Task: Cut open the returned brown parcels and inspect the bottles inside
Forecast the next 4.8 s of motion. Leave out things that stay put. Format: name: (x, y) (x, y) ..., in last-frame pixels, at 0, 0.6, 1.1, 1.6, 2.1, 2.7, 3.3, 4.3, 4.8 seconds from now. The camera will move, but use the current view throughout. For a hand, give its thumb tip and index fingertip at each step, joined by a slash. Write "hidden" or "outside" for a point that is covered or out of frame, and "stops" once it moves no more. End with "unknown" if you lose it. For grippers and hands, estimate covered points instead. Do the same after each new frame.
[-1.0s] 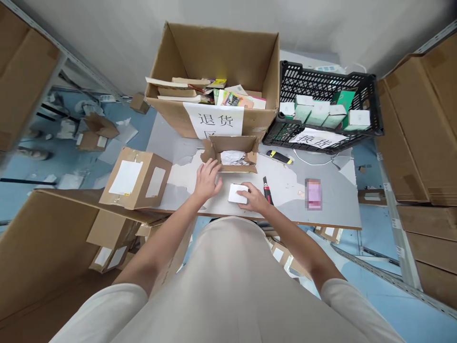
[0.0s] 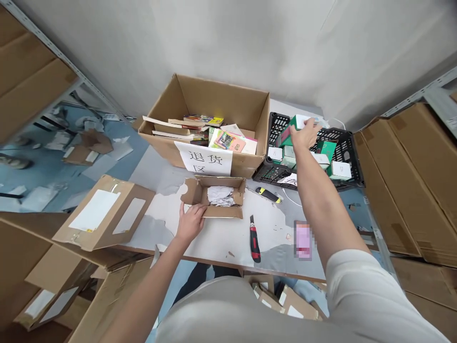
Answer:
green and white bottle carton: (294, 130) (283, 148) (281, 144) stops
brown parcel with white packing paper: (216, 197) (216, 197) (216, 195) (207, 230) outside outside outside hidden hidden
taped brown parcel with white labels: (104, 212) (104, 212) (104, 212) (104, 212) (104, 212) hidden hidden (80, 218) (106, 219)
left hand: (201, 217)/(208, 209) (201, 213)/(206, 206) (197, 218)/(193, 201) (185, 253)/(190, 216) unknown
right hand: (290, 129)/(302, 125) (277, 152)/(284, 144) (232, 218)/(238, 206) (202, 266)/(232, 245) outside outside outside (113, 207)/(123, 186) (141, 215)/(154, 200)

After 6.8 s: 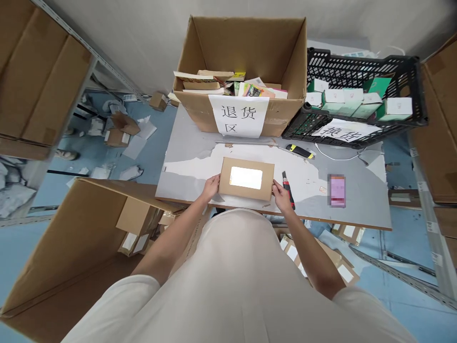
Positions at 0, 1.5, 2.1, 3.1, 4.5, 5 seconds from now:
red and black utility knife: (288, 190) (288, 190) (288, 190) (288, 190) (268, 161) (245, 173)
left hand: (219, 176)/(223, 177) (221, 186)/(221, 180) (223, 180)/(223, 185) (225, 197)/(227, 190) (232, 195)/(236, 184) (233, 194)/(236, 183)

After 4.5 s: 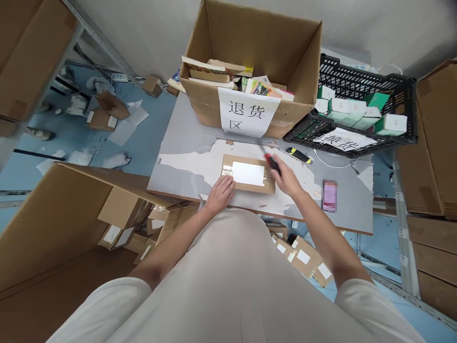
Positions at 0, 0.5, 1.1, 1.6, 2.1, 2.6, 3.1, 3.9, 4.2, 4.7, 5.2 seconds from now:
red and black utility knife: (272, 163) (244, 172) (252, 173) (307, 185) (295, 195) (293, 199) (304, 206) (275, 173) (272, 182) (259, 207) (277, 168)
left hand: (233, 194)/(237, 183) (234, 193)/(238, 182) (232, 190)/(237, 183) (235, 189)/(239, 182) (246, 194)/(244, 162) (247, 194)/(244, 162) (247, 192)/(243, 161) (226, 183)/(226, 180) (225, 185)/(223, 178) (236, 147)/(242, 142) (216, 176)/(215, 172)
right hand: (274, 174)/(272, 158) (252, 177)/(238, 171) (268, 176)/(251, 173) (317, 193)/(303, 182) (292, 199)/(291, 187) (290, 205)/(288, 192) (301, 211)/(300, 199) (268, 172)/(266, 169) (269, 181)/(268, 180) (261, 202)/(263, 202) (279, 167)/(280, 167)

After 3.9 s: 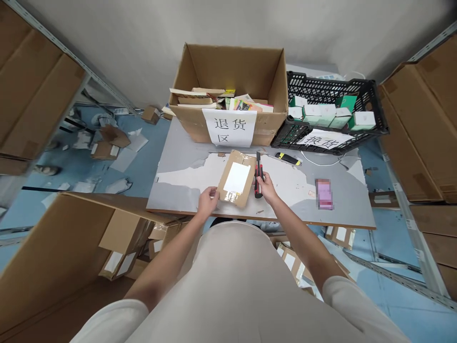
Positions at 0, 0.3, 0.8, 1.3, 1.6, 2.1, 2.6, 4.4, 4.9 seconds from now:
red and black utility knife: (258, 175) (260, 185) (254, 211) (266, 172) (271, 192) (268, 191) (270, 198) (264, 199) (267, 173)
left hand: (218, 192)/(218, 189) (218, 194)/(216, 188) (225, 158)/(230, 153) (209, 186)/(207, 183) (225, 194)/(222, 168) (231, 195)/(228, 169) (232, 197)/(228, 169) unknown
right hand: (256, 177)/(255, 174) (257, 185)/(258, 184) (253, 206)/(256, 206) (265, 170)/(267, 170) (270, 192)/(274, 181) (271, 198)/(270, 185) (275, 206)/(270, 192) (256, 207)/(262, 203) (259, 177)/(267, 180)

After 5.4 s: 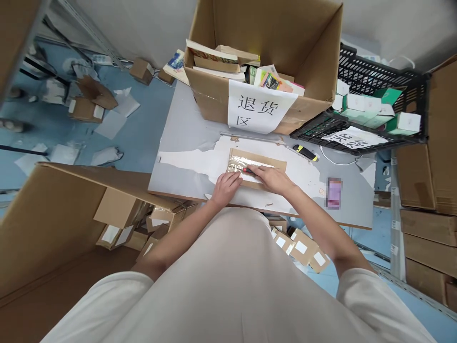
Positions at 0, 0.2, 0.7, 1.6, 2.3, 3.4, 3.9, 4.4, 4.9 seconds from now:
red and black utility knife: (251, 171) (249, 169) (298, 181) (298, 182) (299, 189) (283, 195) (288, 189) (295, 186) (293, 195)
left hand: (239, 184)/(242, 182) (239, 184)/(243, 182) (238, 184)/(242, 181) (254, 187)/(250, 152) (252, 186)/(250, 152) (252, 151)/(250, 136) (234, 145)/(233, 142) (240, 181)/(233, 159) (249, 192)/(247, 159)
right hand: (256, 177)/(248, 166) (254, 175)/(246, 164) (312, 189)/(296, 179) (294, 190)/(294, 176) (300, 199)/(293, 186) (278, 193)/(276, 192) (285, 186)/(284, 185) (290, 186)/(292, 177) (290, 201)/(290, 186)

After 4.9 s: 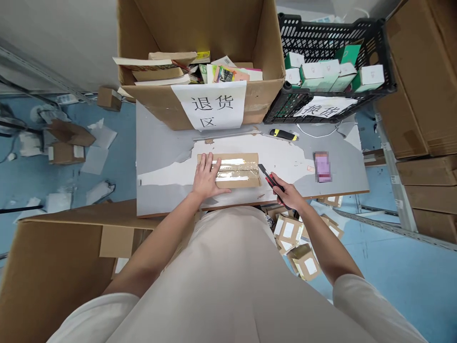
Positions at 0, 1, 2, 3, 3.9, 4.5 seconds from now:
taped brown parcel with white labels: (231, 171) (231, 172) (227, 171) (226, 173) (236, 162) (235, 162)
red and black utility knife: (272, 183) (291, 179) (273, 185) stops
left hand: (231, 191)/(220, 159) (230, 189)/(219, 160) (226, 202)/(228, 184) (211, 189)/(207, 164) (223, 175)/(223, 180) (243, 178)/(233, 176)
right hand: (273, 188)/(271, 173) (291, 187)/(295, 171) (247, 150)/(247, 149) (247, 188)/(245, 185) (266, 166)/(263, 165) (252, 156)/(245, 156)

